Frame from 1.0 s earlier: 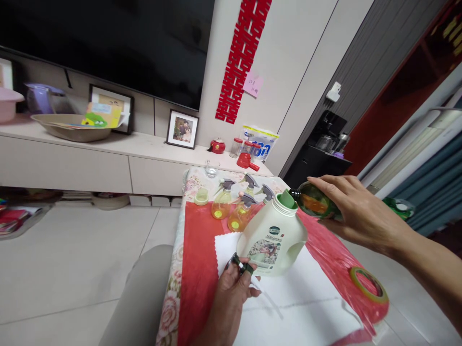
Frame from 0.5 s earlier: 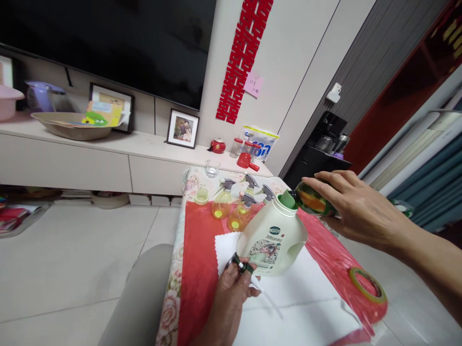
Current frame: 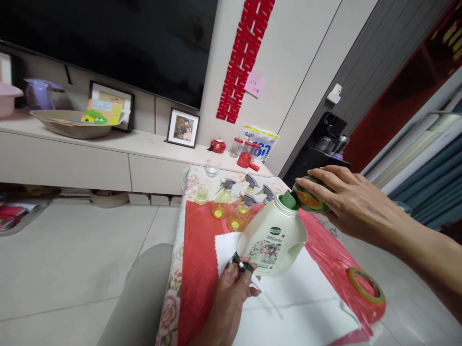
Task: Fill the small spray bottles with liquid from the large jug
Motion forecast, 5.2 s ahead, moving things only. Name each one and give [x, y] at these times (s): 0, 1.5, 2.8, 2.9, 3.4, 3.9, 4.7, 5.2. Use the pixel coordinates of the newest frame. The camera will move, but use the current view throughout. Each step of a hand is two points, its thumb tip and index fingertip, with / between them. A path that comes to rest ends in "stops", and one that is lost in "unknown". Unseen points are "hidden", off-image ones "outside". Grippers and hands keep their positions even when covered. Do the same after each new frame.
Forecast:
green pump bottle: [313, 195] [309, 190] [289, 301] [290, 302] [281, 308] [276, 311] [264, 310] [259, 308]
black pump head with tube: [243, 265] [243, 265] [225, 255] [220, 252] [240, 267] [246, 272] [237, 263] [239, 259]
left hand: [253, 267]/[248, 262] [252, 267]/[247, 261] [235, 258]/[228, 248] [231, 255]/[223, 245] [254, 275]/[246, 260] [257, 284]/[253, 267] [246, 270]/[242, 261] [247, 269]/[245, 258]
right hand: [327, 197]/[299, 182] [324, 192]/[293, 183] [296, 323]/[290, 274] [294, 324]/[291, 275] [283, 331]/[285, 277] [276, 332]/[283, 279] outside/[289, 290] [287, 302]/[266, 287]

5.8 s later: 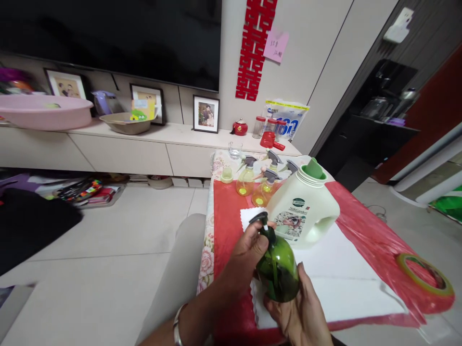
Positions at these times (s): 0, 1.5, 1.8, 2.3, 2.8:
green pump bottle: [277, 268] [243, 199] stops
black pump head with tube: [264, 226] [246, 180] stops
left hand: [270, 237]/[271, 226] [242, 219]/[229, 200] [263, 241]/[259, 228] [271, 241]/[269, 271] [272, 234]/[267, 265]
right hand: [294, 261]/[271, 267] [290, 292]/[268, 267] [313, 265]/[284, 270] [332, 270]/[303, 287] unknown

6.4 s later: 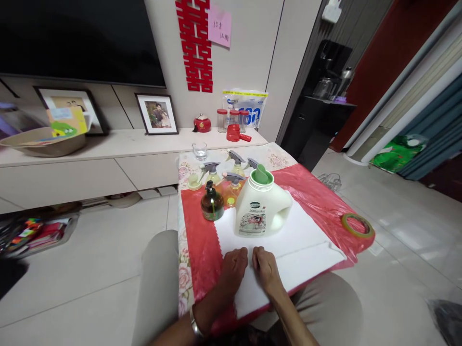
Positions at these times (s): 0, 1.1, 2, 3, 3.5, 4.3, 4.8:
green pump bottle: [212, 206] [212, 206] [212, 206] [212, 204] [213, 213] [245, 258] [244, 256]
black pump head with tube: [210, 187] [210, 187] [210, 187] [209, 188] [209, 198] [250, 249] [248, 242]
left hand: [242, 248]/[243, 268] [247, 254]/[252, 271] [246, 253]/[254, 269] [222, 207]/[195, 191] [223, 222]/[199, 202] [251, 272]/[234, 240] [250, 270]/[234, 240]
right hand: [258, 245]/[256, 268] [256, 247]/[256, 269] [256, 247]/[256, 268] [256, 247]/[256, 269] [255, 249]/[255, 269] [242, 255]/[247, 239] [242, 252]/[252, 224]

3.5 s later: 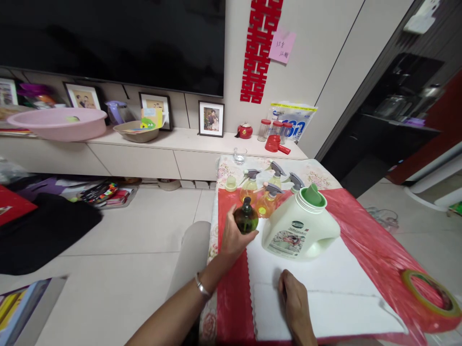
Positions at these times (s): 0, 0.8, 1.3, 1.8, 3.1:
green pump bottle: [246, 219] [272, 276] stops
black pump head with tube: [247, 204] [285, 270] [283, 262] [283, 263] [336, 252]
left hand: [255, 230]/[236, 205] [277, 294]/[265, 254] [277, 292]/[264, 253] [275, 290]/[264, 253] [271, 295]/[262, 251]
right hand: [286, 271]/[282, 293] [274, 272]/[281, 257] [275, 269]/[289, 243] [272, 269]/[291, 239] [327, 248]/[332, 241]

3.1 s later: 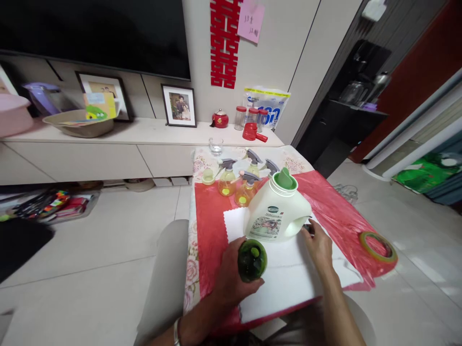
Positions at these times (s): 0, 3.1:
green pump bottle: [252, 260] [251, 231]
large pale green detergent jug: [276, 210] [325, 254]
left hand: [254, 279]/[243, 240] [257, 245]/[243, 217]
right hand: [302, 227]/[306, 219] [346, 242]/[336, 229]

